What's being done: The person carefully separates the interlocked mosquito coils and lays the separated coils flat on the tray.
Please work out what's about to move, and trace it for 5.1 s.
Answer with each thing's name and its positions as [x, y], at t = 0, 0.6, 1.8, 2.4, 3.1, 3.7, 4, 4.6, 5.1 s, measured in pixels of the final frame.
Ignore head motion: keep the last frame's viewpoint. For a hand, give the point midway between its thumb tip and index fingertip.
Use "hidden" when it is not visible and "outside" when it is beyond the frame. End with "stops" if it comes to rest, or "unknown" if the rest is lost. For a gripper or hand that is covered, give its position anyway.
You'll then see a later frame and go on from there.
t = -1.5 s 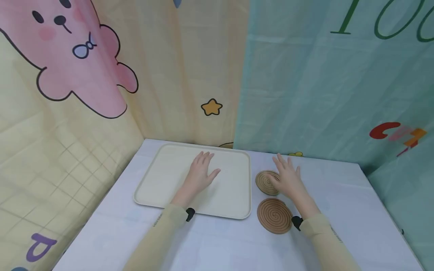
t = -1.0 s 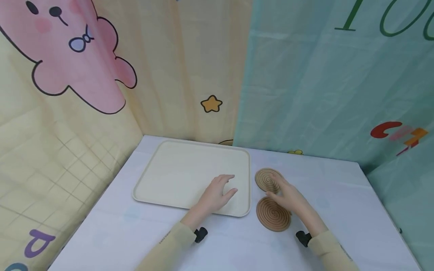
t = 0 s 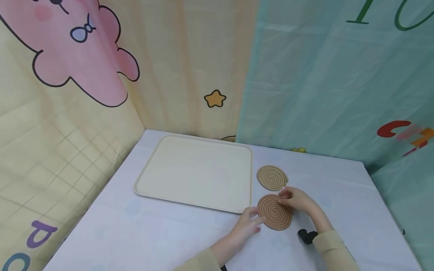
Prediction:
reddish-brown mosquito coil: [275, 212] [269, 210] [231, 182] [232, 184] [227, 180] [233, 194] [232, 190] [233, 197] [232, 199]
reddish-brown mosquito coil: [275, 212] [269, 210] [231, 182] [232, 184] [227, 180] [232, 194] [230, 189] [231, 197] [230, 199]
left hand: [262, 214] [257, 206] [227, 177] [230, 178] [223, 174] [232, 189] [227, 185] [230, 193] [231, 194]
right hand: [279, 199] [279, 203] [248, 186] [247, 187] [241, 185] [242, 191] [243, 191] [239, 192] [235, 194]

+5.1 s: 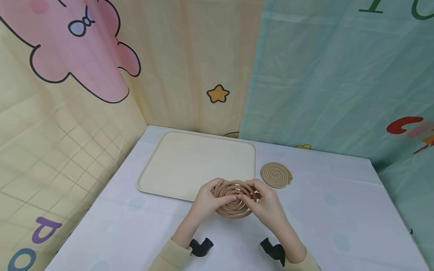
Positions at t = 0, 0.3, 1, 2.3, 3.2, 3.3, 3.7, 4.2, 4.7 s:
reddish-brown mosquito coil: [235, 199] [234, 192] [231, 203] [229, 199] [231, 197] [231, 198] [228, 191] [230, 187] [233, 180]
reddish-brown mosquito coil: [233, 199] [232, 192] [227, 206] [226, 201] [229, 200] [228, 201] [224, 195] [225, 189] [215, 186]
left hand: [234, 193] [225, 182] [227, 186] [220, 183] [217, 187] [217, 186] [211, 184] [211, 183] [201, 184]
right hand: [238, 193] [239, 187] [235, 201] [237, 192] [238, 188] [237, 189] [238, 190] [239, 188] [241, 186]

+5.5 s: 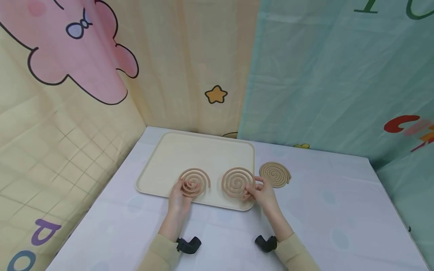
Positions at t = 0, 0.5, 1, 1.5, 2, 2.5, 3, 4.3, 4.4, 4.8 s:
reddish-brown mosquito coil: [238, 184] [237, 191] [238, 193] [235, 194] [234, 194] [234, 195] [238, 194] stops
reddish-brown mosquito coil: [194, 183] [198, 178] [202, 179] [203, 181] [200, 181] [198, 184] stops
left hand: [180, 179] [185, 177] [190, 176] [190, 176] [186, 177] [186, 179] [183, 182] [264, 179] stops
right hand: [249, 183] [247, 187] [248, 186] [245, 188] [246, 189] [246, 187] [247, 187] [283, 169] [282, 170] [286, 171]

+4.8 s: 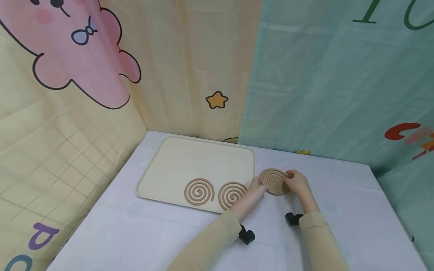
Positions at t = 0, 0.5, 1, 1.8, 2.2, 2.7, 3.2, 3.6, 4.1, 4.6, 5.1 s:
tan double mosquito coil: [274, 181] [264, 175] [245, 176] [242, 176] [243, 180] [243, 189] [235, 180] [239, 194] [233, 185] [233, 191] [231, 193]
left hand: [265, 182] [255, 170] [236, 164] [238, 171] [240, 176] [241, 183] [230, 174] [239, 185] [231, 180] [229, 183] [230, 188]
right hand: [286, 176] [279, 177] [260, 183] [251, 186] [258, 185] [257, 185] [245, 193] [249, 188] [247, 189] [242, 190] [241, 195]

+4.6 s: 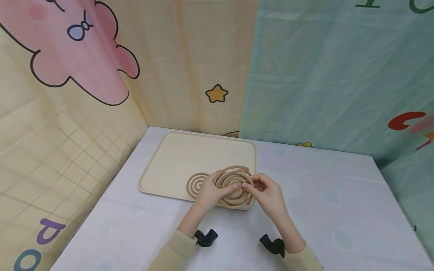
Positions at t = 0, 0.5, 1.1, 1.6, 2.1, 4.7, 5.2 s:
tan double mosquito coil: [234, 185] [232, 187] [232, 187] [232, 190] [235, 195] [229, 204] [228, 190]
left hand: [230, 178] [232, 182] [230, 181] [231, 186] [234, 189] [220, 192] unknown
right hand: [243, 184] [243, 189] [243, 188] [243, 192] [239, 191] [240, 194] [244, 188]

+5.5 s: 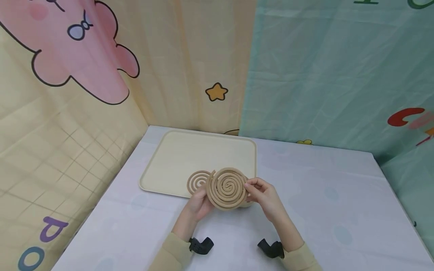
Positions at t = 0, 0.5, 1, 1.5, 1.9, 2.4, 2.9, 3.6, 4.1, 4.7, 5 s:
tan double mosquito coil: [227, 188] [229, 189] [228, 189] [232, 189] [233, 188] [234, 188] [234, 188] [236, 188] [236, 186] [232, 183] [232, 183]
left hand: [215, 179] [218, 179] [216, 178] [219, 181] [223, 181] [227, 190] [227, 191] [228, 192] [227, 188] [222, 185] [222, 184]

